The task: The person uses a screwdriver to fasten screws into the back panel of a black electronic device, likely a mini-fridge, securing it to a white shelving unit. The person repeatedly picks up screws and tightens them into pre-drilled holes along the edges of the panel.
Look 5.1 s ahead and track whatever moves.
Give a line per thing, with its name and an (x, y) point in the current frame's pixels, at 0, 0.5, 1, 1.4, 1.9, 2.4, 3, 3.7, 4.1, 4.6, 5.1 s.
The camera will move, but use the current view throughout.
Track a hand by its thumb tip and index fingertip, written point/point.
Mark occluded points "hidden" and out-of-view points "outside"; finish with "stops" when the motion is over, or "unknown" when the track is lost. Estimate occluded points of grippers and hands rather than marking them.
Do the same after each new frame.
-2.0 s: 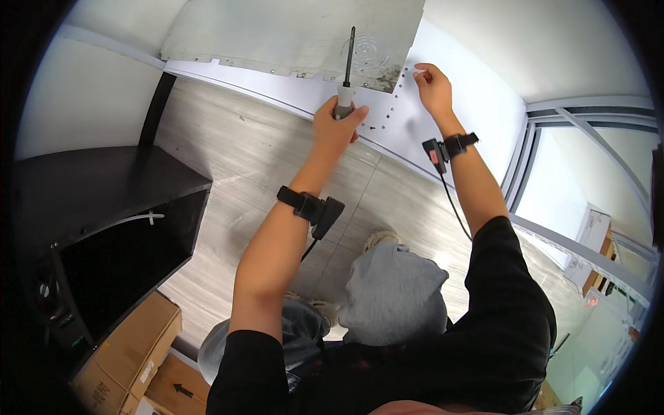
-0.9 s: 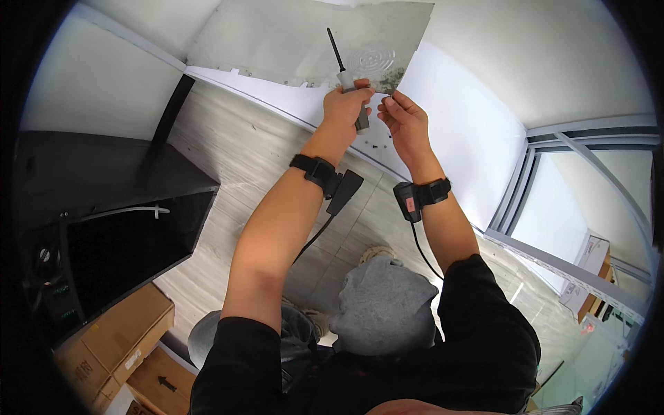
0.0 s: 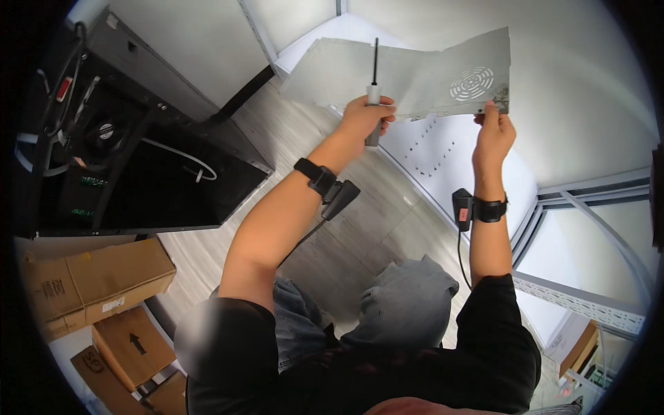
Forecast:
grey-handled screwdriver: (373, 91) (297, 61) (257, 77) (225, 120) (141, 249) (123, 269) (118, 251) (110, 245) stops
vented metal back panel: (405, 78) (404, 35) (375, 103) (336, 113) (190, 179) (152, 212) (149, 198) (145, 191) (143, 189) (157, 175) (142, 179)
small screw: hidden hidden hidden hidden hidden hidden hidden hidden hidden (175, 75) (159, 70)
left hand: (393, 109)/(391, 105) (319, 75)/(316, 75) (274, 76)/(267, 76) (245, 111)/(245, 113) (146, 230)/(149, 231) (122, 253)/(123, 250) (118, 235)/(125, 239) (111, 228)/(119, 233) (108, 227)/(115, 234) (108, 224)/(114, 228) (106, 225)/(112, 227)
right hand: (490, 102)/(480, 115) outside outside outside outside (164, 55)/(175, 46) (153, 50)/(165, 39) (172, 62)/(177, 63) (173, 56)/(177, 57) (180, 47)/(181, 45) (156, 68)/(161, 47)

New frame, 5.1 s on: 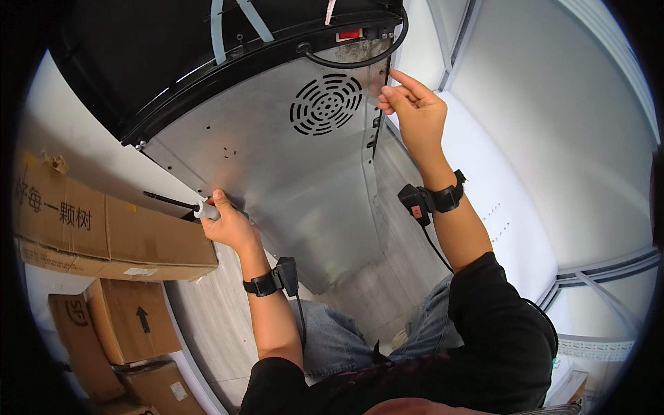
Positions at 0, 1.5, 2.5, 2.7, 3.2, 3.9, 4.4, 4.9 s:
grey-handled screwdriver: (201, 210) (201, 209) (203, 209) (202, 210) (205, 209) (207, 214) (234, 240) (464, 168)
vented metal back panel: (290, 166) (291, 167) (292, 166) (291, 167) (293, 167) (294, 169) (310, 168) (310, 168)
small screw: (382, 89) (388, 75) (383, 72) (383, 72) (381, 71) (379, 71) (377, 71) hidden
left hand: (216, 191)/(219, 195) (215, 189)/(218, 194) (216, 189)/(220, 197) (216, 189)/(220, 197) (218, 188)/(221, 198) (221, 193)/(222, 198) (250, 218)/(253, 224) (476, 172)/(473, 181)
right hand: (387, 88)/(389, 73) (391, 78)/(392, 71) (386, 78)/(390, 74) (381, 74)/(388, 61) (380, 74)/(386, 69) (376, 76)/(384, 68) (404, 90)/(407, 83) (482, 171)/(475, 163)

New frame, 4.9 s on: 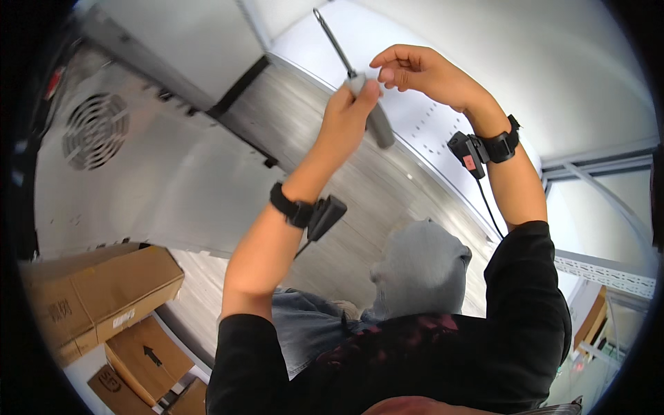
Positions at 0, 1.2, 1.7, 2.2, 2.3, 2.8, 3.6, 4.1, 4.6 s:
grey-handled screwdriver: (356, 81) (427, 84) (376, 106) (125, 381) (103, 350) (71, 304) (70, 294) (66, 302) hidden
vented metal back panel: (140, 171) (140, 171) (140, 171) (140, 171) (140, 171) (187, 189) (177, 197) (133, 249) hidden
small screw: hidden hidden hidden hidden hidden hidden (173, 268) (67, 295) (50, 287)
left hand: (374, 80)/(381, 94) (409, 92)/(411, 97) (341, 125)/(365, 141) (127, 317)/(138, 307) (136, 299)/(144, 290) (183, 259)/(186, 252) (170, 255)/(173, 250) (72, 303)/(68, 293) (54, 291)/(53, 293)
right hand: (387, 77)/(375, 68) (426, 94)/(430, 97) (361, 134)/(378, 126) (109, 355)/(85, 364) (98, 326)/(55, 328) unknown

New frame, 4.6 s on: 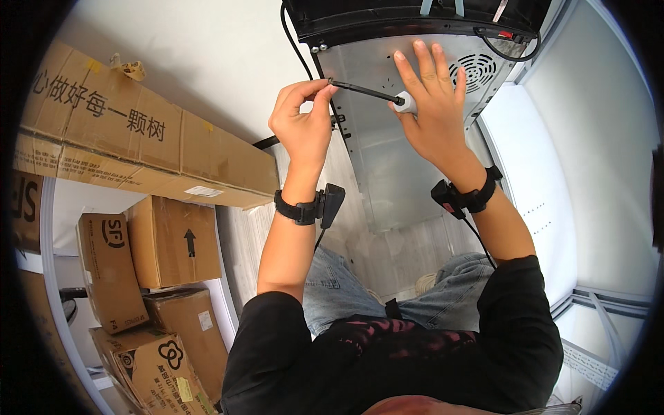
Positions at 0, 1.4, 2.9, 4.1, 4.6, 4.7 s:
grey-handled screwdriver: hidden (401, 103) (522, 117) (529, 110) stops
vented metal back panel: hidden (395, 124) (405, 107) stops
left hand: (327, 87)/(325, 85) (333, 80)/(315, 68) (500, 69)/(505, 73) (507, 72)/(513, 74) (507, 70)/(511, 72) (503, 72)/(508, 69)

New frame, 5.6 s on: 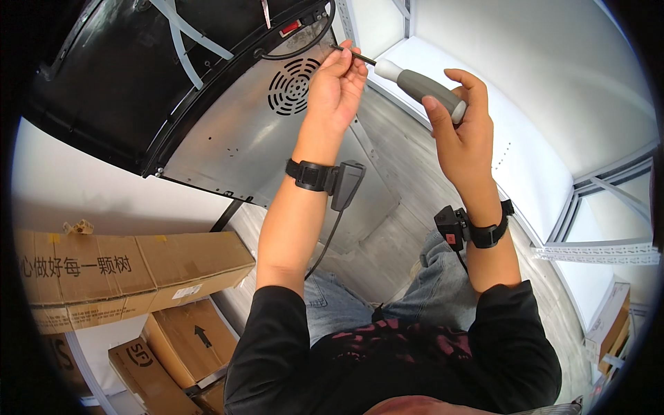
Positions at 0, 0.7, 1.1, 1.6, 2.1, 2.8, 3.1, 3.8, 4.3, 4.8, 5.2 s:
grey-handled screwdriver: (390, 71) (391, 75) (314, 143) (245, 213) (247, 213) (235, 217) (233, 219) (232, 219) (233, 220) (252, 215) (375, 152)
small screw: hidden hidden hidden (183, 188) (184, 185) (177, 197) (175, 197) (170, 205) (171, 206) hidden hidden
left hand: (345, 51)/(350, 44) (344, 54)/(351, 46) (265, 127)/(276, 111) (207, 184)/(216, 160) (209, 182)/(217, 159) (204, 183)/(213, 172) (206, 186)/(212, 177) (204, 184)/(212, 163) (206, 182)/(214, 158) (214, 191)/(219, 166) (326, 148)/(332, 146)
right hand: (428, 97)/(448, 78) (439, 94)/(442, 94) (362, 179)/(371, 149) (286, 265)/(278, 242) (284, 268)/(280, 241) (268, 269)/(250, 259) (269, 273)/(246, 263) (259, 277)/(241, 250) (262, 286)/(237, 255) (298, 259)/(273, 220) (409, 149)/(402, 139)

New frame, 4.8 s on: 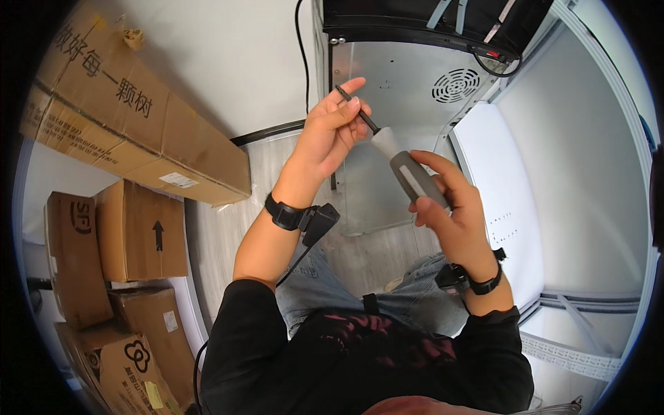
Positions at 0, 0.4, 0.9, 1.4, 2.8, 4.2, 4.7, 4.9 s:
grey-handled screwdriver: (386, 143) (475, 167) (494, 195) (511, 236) (491, 184) (504, 175) stops
small screw: hidden hidden hidden hidden (469, 154) (472, 127) stops
left hand: (354, 100)/(363, 86) (443, 140)/(446, 141) (488, 176)/(484, 176) (508, 213)/(506, 209) (465, 149)/(468, 153) (469, 122)/(473, 126) stops
right hand: (418, 203)/(416, 159) (501, 180)/(493, 171) (499, 208)/(495, 207) (512, 244)/(508, 243) (504, 194)/(495, 186) (512, 196)/(517, 184) stops

